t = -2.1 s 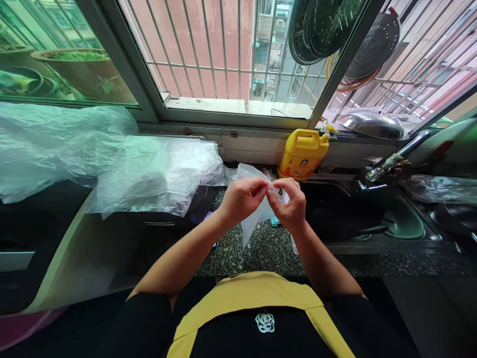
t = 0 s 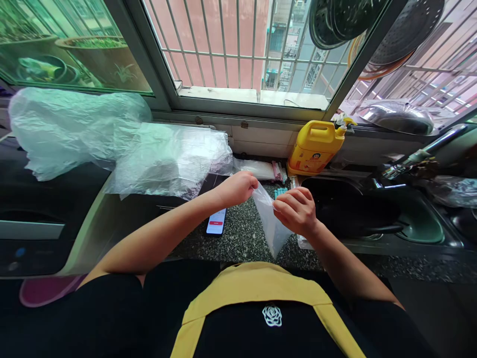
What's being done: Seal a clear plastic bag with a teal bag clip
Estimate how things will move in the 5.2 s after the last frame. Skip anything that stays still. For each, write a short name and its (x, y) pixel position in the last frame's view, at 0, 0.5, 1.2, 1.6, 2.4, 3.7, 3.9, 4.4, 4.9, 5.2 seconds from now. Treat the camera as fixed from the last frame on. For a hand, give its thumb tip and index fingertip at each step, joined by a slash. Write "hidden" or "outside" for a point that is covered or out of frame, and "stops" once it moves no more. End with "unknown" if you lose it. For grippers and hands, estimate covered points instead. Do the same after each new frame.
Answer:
clear plastic bag: (271, 219) (259, 202) (267, 201) (266, 203) (267, 206) (267, 209) (268, 208) (272, 210) (270, 207) (270, 203)
left hand: (251, 188)/(255, 192) (251, 177)/(254, 179) (263, 187)/(260, 174) (260, 179)/(256, 183) (261, 188)/(266, 178) (230, 217)/(232, 214) (232, 206)/(235, 199) (262, 187)/(261, 190) (252, 191)/(249, 197) (248, 192)/(246, 198)
right hand: (275, 204)/(274, 208) (281, 198)/(280, 202) (288, 184)/(288, 187) (284, 184)/(287, 179) (280, 184)/(283, 188) (278, 192)/(281, 197) (279, 194)/(282, 198) (283, 193)/(287, 199) (284, 194)/(289, 200) (283, 192)/(286, 196)

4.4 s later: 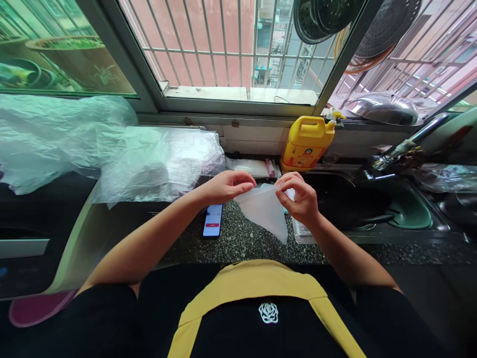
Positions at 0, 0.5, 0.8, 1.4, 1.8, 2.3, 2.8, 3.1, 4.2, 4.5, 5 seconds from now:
clear plastic bag: (266, 209) (264, 206) (263, 202) (264, 197) (263, 196) (265, 199) (266, 198) (264, 192) (257, 210) (262, 207) (267, 204)
left hand: (254, 187)/(254, 189) (245, 191)/(243, 197) (241, 193)/(240, 199) (240, 197)/(243, 201) (240, 199)/(242, 203) (245, 202)/(247, 207) (237, 192)/(237, 197) (239, 189)/(241, 185) (256, 183)/(253, 187) (263, 196)/(255, 199) (244, 209)/(245, 203)
right hand: (276, 191)/(280, 197) (277, 192)/(282, 198) (276, 190)/(279, 194) (273, 181)/(277, 185) (271, 180)/(276, 183) (270, 181)/(271, 183) (272, 180)/(275, 183) (275, 177)/(279, 180) (266, 184)/(268, 184) (273, 175)/(276, 180) (282, 164)/(285, 169)

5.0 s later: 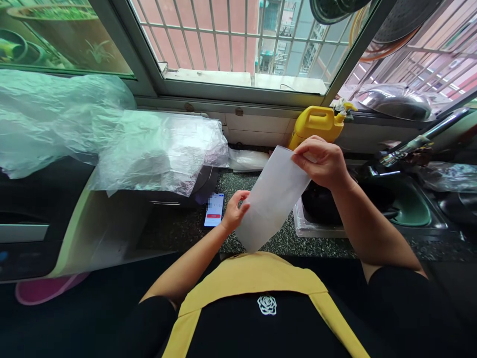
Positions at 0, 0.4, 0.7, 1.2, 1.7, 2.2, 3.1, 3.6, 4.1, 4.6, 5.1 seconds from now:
clear plastic bag: (272, 197) (284, 183) (284, 183) (285, 189) (291, 186) (286, 189) (273, 183) (278, 178) (280, 179) (277, 185) (267, 179)
left hand: (247, 201)/(248, 195) (244, 190)/(251, 193) (244, 184)/(247, 188) (248, 187)/(248, 191) (251, 192)/(248, 194) (276, 193)/(271, 187) (272, 154)/(266, 162) (268, 169)/(266, 161) (263, 203)/(259, 201) (261, 215)/(259, 210) (270, 151)/(264, 156)
right hand: (292, 156)/(294, 162) (310, 153)/(313, 157) (318, 157)/(321, 161) (320, 160)/(323, 163) (324, 157)/(327, 161) (309, 160)/(311, 167) (294, 162)/(290, 161) (288, 167)/(285, 170) (294, 160)/(292, 162) (293, 168)/(290, 168) (272, 197)/(269, 179)

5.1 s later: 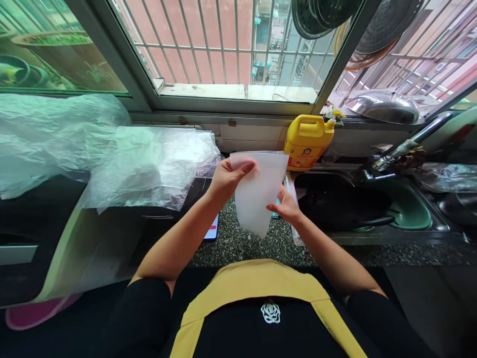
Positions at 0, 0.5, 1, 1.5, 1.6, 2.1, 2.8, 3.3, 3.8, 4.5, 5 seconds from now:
clear plastic bag: (258, 190) (254, 187) (252, 192) (264, 204) (263, 207) (265, 207) (269, 200) (264, 209) (263, 208) (268, 197) (267, 194)
left hand: (257, 164)/(254, 168) (247, 157)/(245, 162) (246, 162)/(244, 165) (266, 176)/(262, 180) (266, 179)/(264, 184) (252, 175)/(252, 181) (226, 207)/(226, 204) (221, 210)/(225, 201) (256, 182)/(257, 175) (261, 177)/(261, 182) (261, 177)/(258, 177)
right hand: (264, 208)/(262, 189) (263, 227)/(264, 230) (262, 237)/(262, 236) (284, 180)/(278, 169) (279, 176)/(278, 179) (280, 177)/(281, 180) (279, 182)/(281, 186) (274, 186)/(277, 190) (268, 185)/(272, 189) (283, 184)/(278, 190) (288, 176)/(280, 187)

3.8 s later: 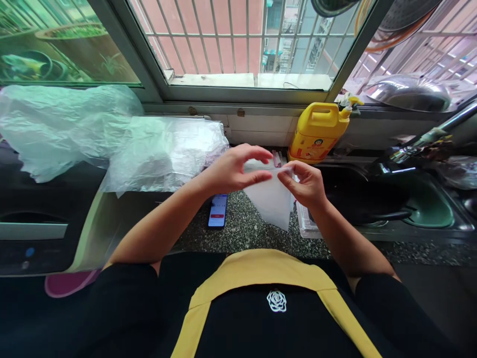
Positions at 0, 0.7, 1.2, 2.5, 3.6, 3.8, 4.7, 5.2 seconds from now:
clear plastic bag: (270, 196) (276, 185) (274, 183) (263, 197) (258, 199) (257, 199) (283, 171) (261, 178)
left hand: (264, 169)/(265, 162) (269, 164)/(269, 169) (269, 164)/(266, 165) (281, 168)/(278, 153) (277, 170)/(276, 168) (274, 167)/(268, 169) (266, 181)/(263, 185) (245, 163)/(244, 164)
right hand: (276, 173)/(280, 177) (291, 172)/(285, 180) (297, 164)/(288, 176) (283, 163)/(271, 167) (270, 167)/(254, 170) (269, 166)/(254, 170) (321, 132)/(314, 140) (277, 179)/(274, 178)

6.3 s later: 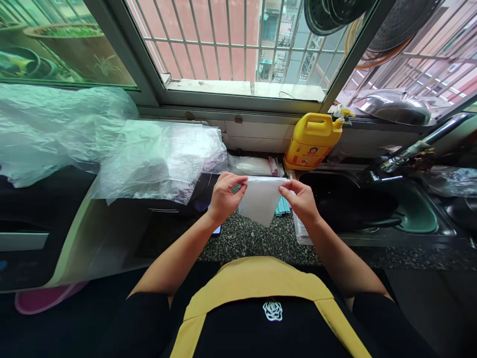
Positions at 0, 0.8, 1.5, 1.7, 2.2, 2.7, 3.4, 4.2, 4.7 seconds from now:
left hand: (245, 184)/(249, 180) (260, 194)/(259, 183) (255, 204)/(252, 193) (252, 200)/(247, 202) (259, 203)/(255, 189) (255, 185)/(250, 186) (249, 178)/(245, 182) stops
right hand: (278, 187)/(279, 190) (263, 191)/(263, 192) (287, 185)/(286, 183) (288, 185)/(285, 179) (270, 185)/(273, 190) (273, 186)/(275, 185) (271, 188)/(272, 189) (264, 207)/(271, 211) (277, 206)/(281, 213)

